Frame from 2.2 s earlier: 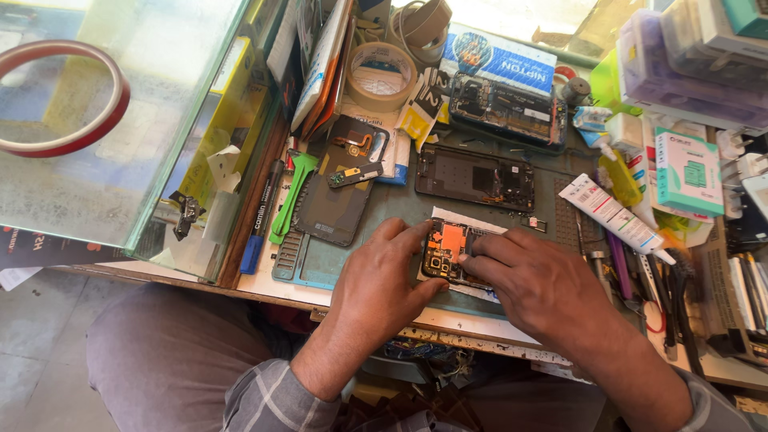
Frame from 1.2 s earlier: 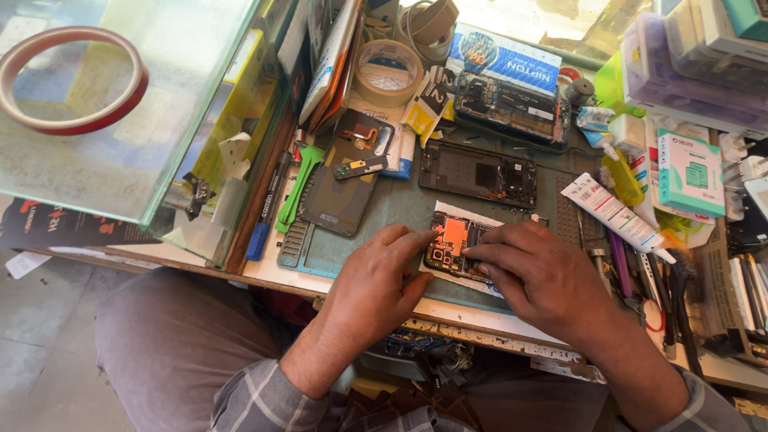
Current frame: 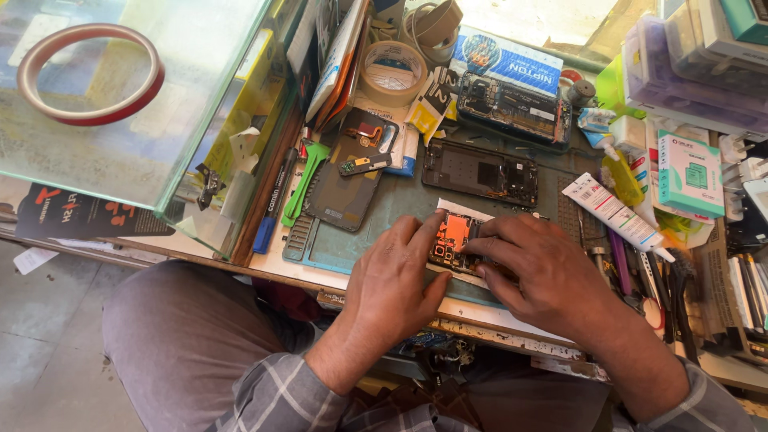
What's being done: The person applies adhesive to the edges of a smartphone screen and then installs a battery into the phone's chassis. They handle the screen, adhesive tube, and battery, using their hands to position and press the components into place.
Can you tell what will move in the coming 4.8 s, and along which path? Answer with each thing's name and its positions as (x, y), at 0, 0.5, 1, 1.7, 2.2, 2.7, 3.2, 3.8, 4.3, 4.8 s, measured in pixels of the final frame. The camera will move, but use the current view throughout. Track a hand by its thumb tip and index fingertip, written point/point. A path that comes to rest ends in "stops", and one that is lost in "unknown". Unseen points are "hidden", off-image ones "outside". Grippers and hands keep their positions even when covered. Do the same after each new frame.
left hand: (444, 276)/(437, 210) (460, 343)/(471, 285) (455, 336)/(478, 276) (461, 334)/(476, 274) (460, 337)/(470, 289) (469, 343)/(471, 289) (463, 343)/(472, 276) (465, 344)/(469, 293) (479, 355)/(470, 298) (468, 280)/(471, 267)
right hand: (484, 275)/(467, 246) (495, 295)/(467, 246) stops

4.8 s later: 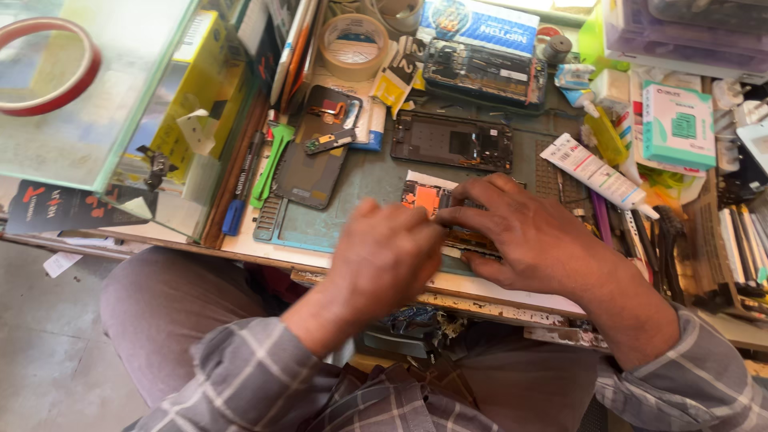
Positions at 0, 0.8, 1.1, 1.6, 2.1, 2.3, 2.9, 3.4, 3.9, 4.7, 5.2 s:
left hand: (436, 247)/(439, 234) (433, 206)/(431, 182) (427, 196)/(437, 171) (438, 195)/(446, 170) (437, 197)/(452, 167) (436, 200)/(449, 168) (438, 198)/(450, 170) (438, 198)/(453, 168) (438, 198)/(456, 162) (439, 198)/(454, 166) (440, 197)/(453, 167)
right hand: (473, 263)/(442, 214) (485, 269)/(482, 245) (469, 280)/(461, 254) (463, 277)/(456, 245) (463, 277)/(456, 242) (463, 279)/(455, 242) (463, 276)/(460, 249) stops

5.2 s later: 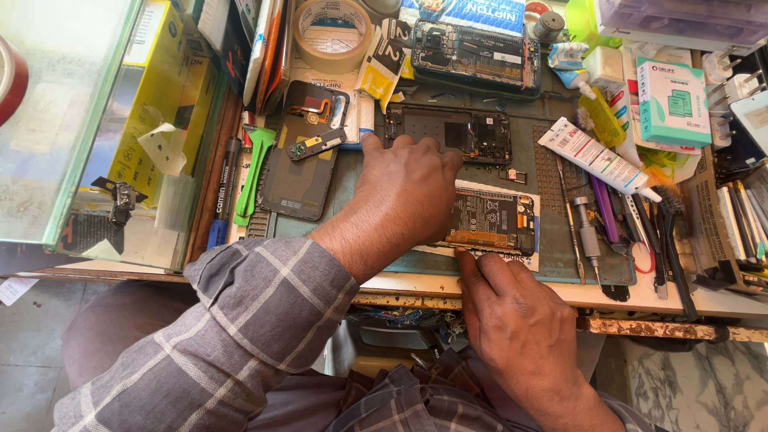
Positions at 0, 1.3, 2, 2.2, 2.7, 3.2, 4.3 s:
left hand: (435, 198)/(446, 164) (439, 198)/(449, 163) (438, 198)/(448, 163) (440, 199)/(448, 164) (437, 194)/(447, 166) (437, 200)/(446, 166) (434, 210)/(436, 177)

